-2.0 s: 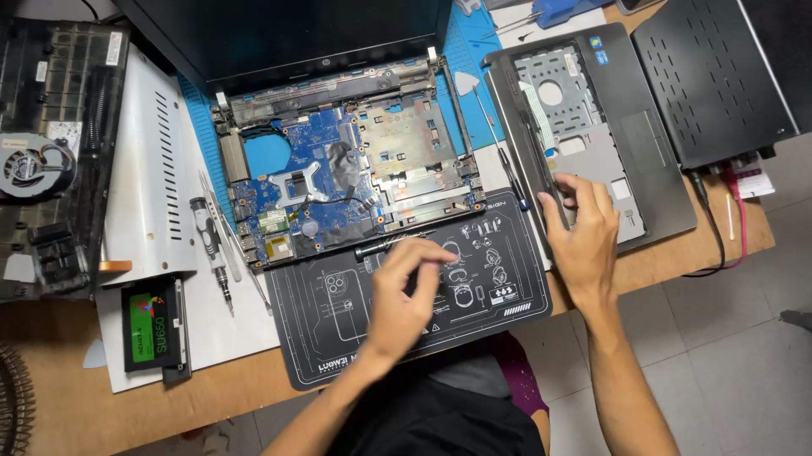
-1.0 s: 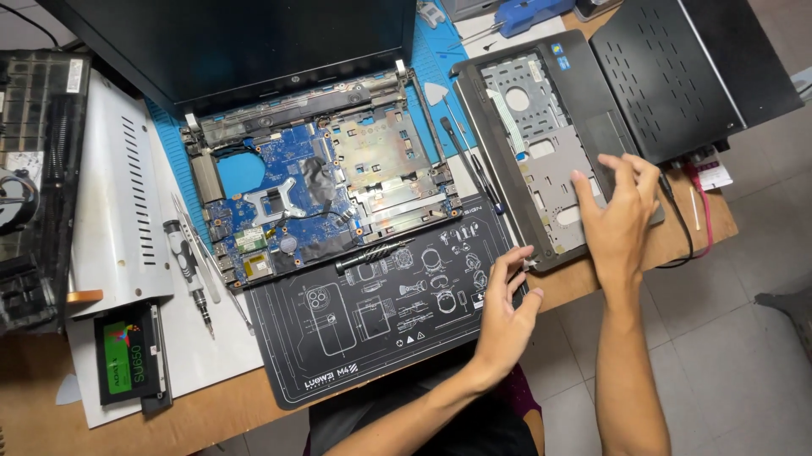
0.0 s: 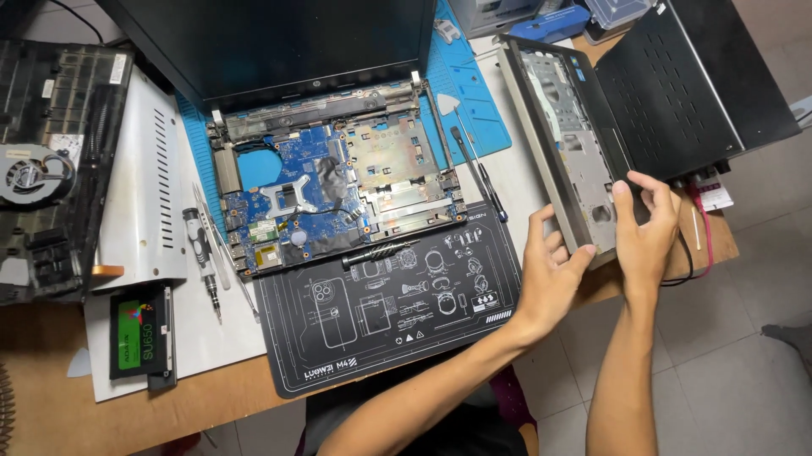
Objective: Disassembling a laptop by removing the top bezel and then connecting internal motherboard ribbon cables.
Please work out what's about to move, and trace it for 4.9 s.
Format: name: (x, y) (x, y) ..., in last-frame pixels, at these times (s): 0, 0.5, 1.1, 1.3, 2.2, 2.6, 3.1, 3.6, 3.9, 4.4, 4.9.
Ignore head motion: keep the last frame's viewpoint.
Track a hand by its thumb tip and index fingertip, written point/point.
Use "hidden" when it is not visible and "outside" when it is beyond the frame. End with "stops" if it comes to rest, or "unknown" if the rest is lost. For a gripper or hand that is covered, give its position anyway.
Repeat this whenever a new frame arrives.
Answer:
silver palmrest bezel with touchpad: (567, 146) (529, 202) (407, 256) (405, 291) (380, 246) (351, 225) (330, 181) stops
left hand: (593, 246)/(568, 207) (464, 310)/(457, 259) (264, 345)/(295, 285) (247, 336)/(286, 282) (262, 333)/(263, 320) (229, 292)/(231, 283) (204, 234)/(207, 229) (220, 230)/(205, 210) (222, 229)/(202, 202) (263, 243)/(238, 218) (298, 270)/(296, 234)
right hand: (623, 187)/(628, 175) (645, 187)/(663, 161) (570, 173)/(544, 152) (539, 198)/(511, 179) (518, 234)/(509, 205) (478, 234)/(480, 209) (451, 191)/(453, 168) (448, 180)/(454, 156) (442, 181)/(449, 154) (422, 214)/(432, 172) (418, 243)/(410, 201)

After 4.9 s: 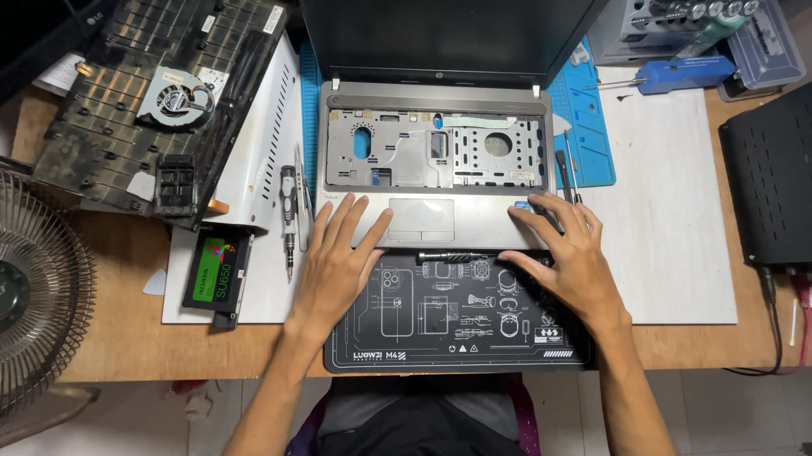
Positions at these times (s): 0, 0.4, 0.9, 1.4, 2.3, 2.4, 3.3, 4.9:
silver palmrest bezel with touchpad: (434, 167) (434, 165) (436, 151) (439, 136) (435, 137) (436, 136) (438, 153) (439, 166)
HP laptop: (436, 129) (434, 126) (434, 116) (437, 106) (434, 105) (435, 105) (437, 115) (437, 120)
left hand: (380, 249)/(391, 214) (383, 247)/(391, 228) (382, 223)/(386, 199) (387, 197)/(381, 173) (327, 180)/(343, 167) (327, 179)/(343, 165) (334, 212)/(347, 192) (417, 227)/(402, 194)
right hand: (503, 255)/(508, 211) (509, 249)/(505, 223) (525, 225)/(529, 205) (538, 203)/(543, 186) (540, 198)/(551, 179) (542, 195)/(556, 174) (530, 226)/(535, 208) unknown

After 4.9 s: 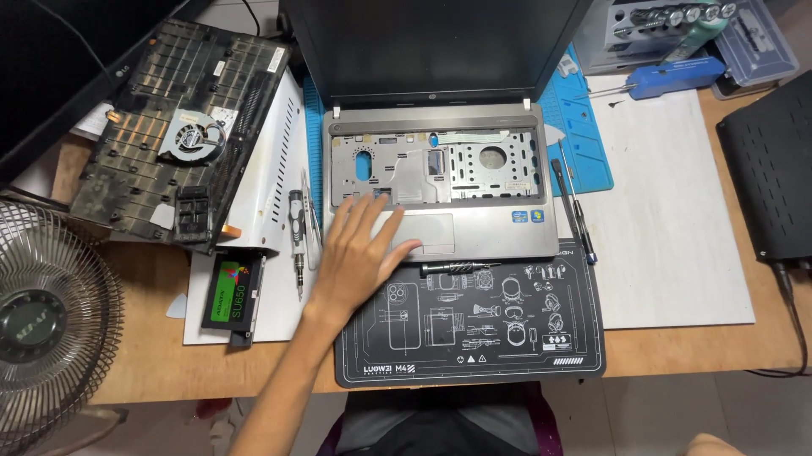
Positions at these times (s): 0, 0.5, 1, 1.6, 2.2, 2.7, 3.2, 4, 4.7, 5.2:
white ribbon cable with blue tip: (469, 137) (469, 137) (469, 137) (469, 137) (469, 137) (469, 137) (469, 137) (469, 137) (437, 132) (433, 137)
left hand: (418, 242)/(403, 211) (534, 172)/(522, 133) (535, 156)/(530, 125) (518, 151)/(529, 125) (447, 132)/(447, 113) (401, 148)/(385, 117) (400, 149)/(391, 118) (385, 153)/(386, 123) (394, 152)/(384, 124) (395, 156)/(383, 124)

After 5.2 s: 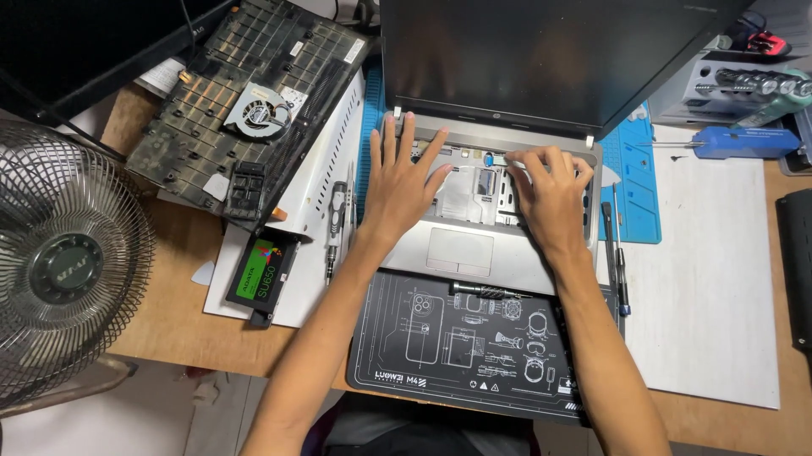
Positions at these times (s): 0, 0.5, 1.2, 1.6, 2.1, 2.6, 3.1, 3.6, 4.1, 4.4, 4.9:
white ribbon cable with blue tip: (505, 161) (507, 159) (517, 148) (517, 149) (519, 151) (521, 152) (531, 146) (533, 144) (534, 145) (528, 145) (517, 148)
left hand: (451, 167)/(444, 133) (478, 190)/(485, 165) (493, 183)/(500, 163) (489, 180)/(495, 164) (492, 173)/(496, 160) (497, 184)/(506, 160) (497, 189)/(511, 158) (497, 188)/(517, 160) (496, 189)/(512, 157) (496, 185)/(501, 138) (494, 182)/(489, 143)
right hand: (516, 168)/(510, 159) (521, 166)/(521, 164) (529, 165)/(528, 163) (526, 164)/(525, 161) (525, 165)/(526, 161) (525, 163)/(527, 160) (535, 158)/(540, 155) (535, 158)/(540, 154) (535, 157)/(540, 151) (532, 157)/(535, 151) (523, 161)/(521, 155)

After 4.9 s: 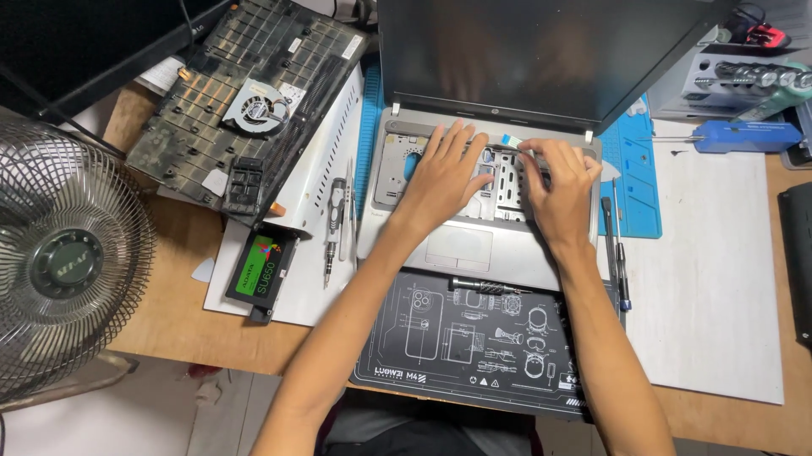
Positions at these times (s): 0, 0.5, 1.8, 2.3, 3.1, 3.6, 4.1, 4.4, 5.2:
white ribbon cable with blue tip: (515, 142) (508, 147) (500, 154) stops
left hand: (493, 177)/(487, 137) (491, 176)/(485, 141) (489, 176)/(485, 145) (489, 176)/(484, 145) (488, 176)/(484, 146) (489, 176)/(484, 149) (489, 176)/(486, 152) (488, 175)/(485, 156) (482, 171)/(493, 147)
right hand: (522, 155)/(519, 149) (520, 159)/(511, 153) (515, 165)/(503, 159) (516, 163)/(504, 158) (515, 161)/(505, 159) (515, 163)/(503, 160) (514, 167)/(502, 160) (518, 173)/(500, 164) (527, 170)/(505, 153)

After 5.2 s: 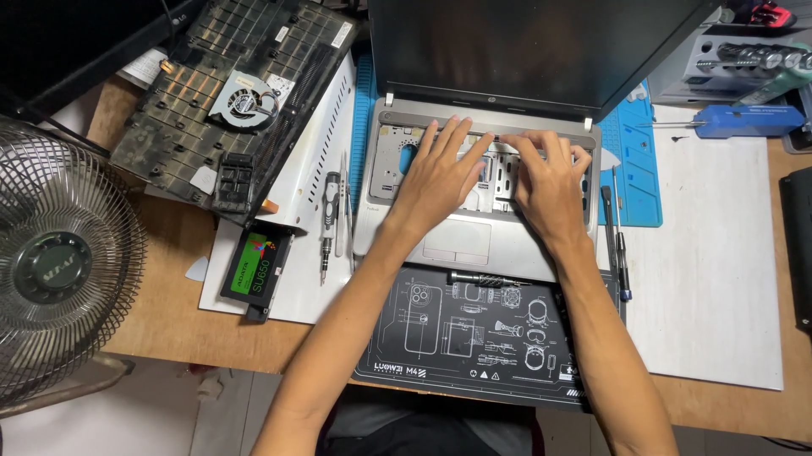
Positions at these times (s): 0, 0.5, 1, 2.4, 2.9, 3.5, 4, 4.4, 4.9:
HP laptop: (485, 141) (485, 141) (485, 141) (484, 190) (479, 194) (499, 165) (529, 77) (528, 70) (546, 91)
left hand: (479, 163)/(490, 137) (504, 184)/(513, 157) (500, 187)/(505, 155) (452, 290)/(459, 243) (423, 265)/(438, 246) (437, 221)/(450, 199) (427, 70)/outside (390, 66)/(351, 19) (400, 59)/(372, 18)
right hand: (525, 161)/(502, 143) (544, 149)/(527, 134) (570, 37)/outside (543, 278)/(547, 257) (533, 288)/(544, 261) (619, 227)/(639, 182) (644, 115)/(664, 91) (637, 109)/(673, 91) (670, 120)/(695, 101)

